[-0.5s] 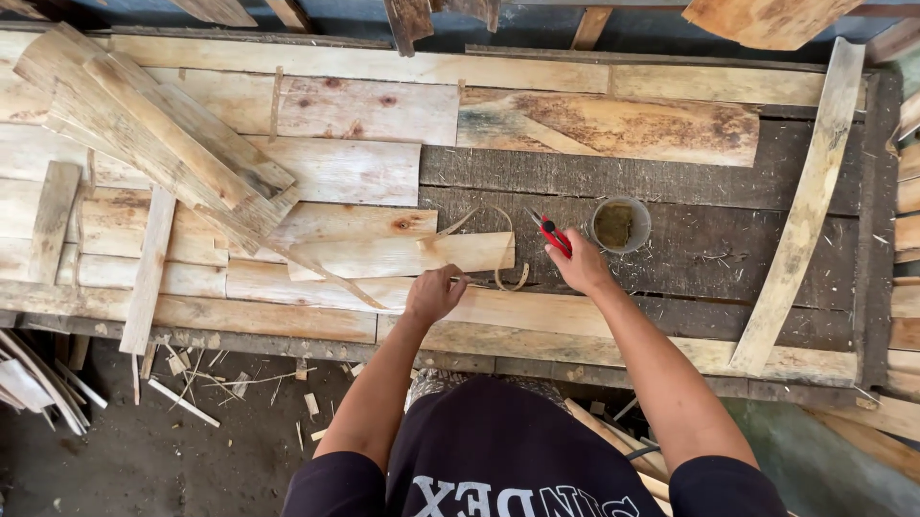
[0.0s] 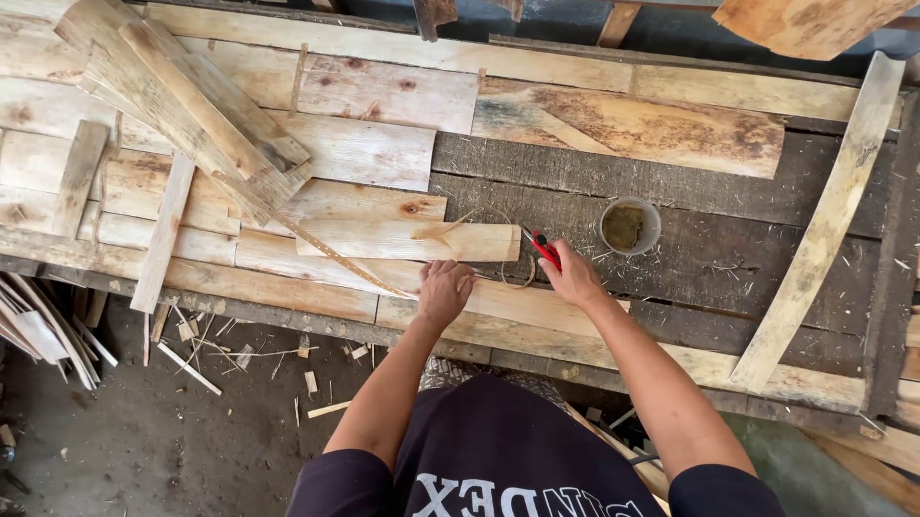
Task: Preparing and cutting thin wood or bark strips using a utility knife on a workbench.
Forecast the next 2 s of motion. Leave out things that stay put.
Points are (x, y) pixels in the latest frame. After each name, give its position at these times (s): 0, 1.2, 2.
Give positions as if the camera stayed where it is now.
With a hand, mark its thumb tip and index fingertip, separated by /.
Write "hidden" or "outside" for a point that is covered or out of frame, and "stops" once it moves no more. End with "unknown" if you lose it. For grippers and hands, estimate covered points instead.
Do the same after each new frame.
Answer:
red utility knife: (545, 250) (393, 237) (347, 232)
long thin brown tape strip: (410, 296) (354, 282) (330, 263)
left hand: (473, 279)/(471, 276) (351, 234)/(342, 249) (289, 211)/(287, 210)
right hand: (541, 260)/(553, 251) (390, 259)/(405, 241) (334, 237)/(349, 215)

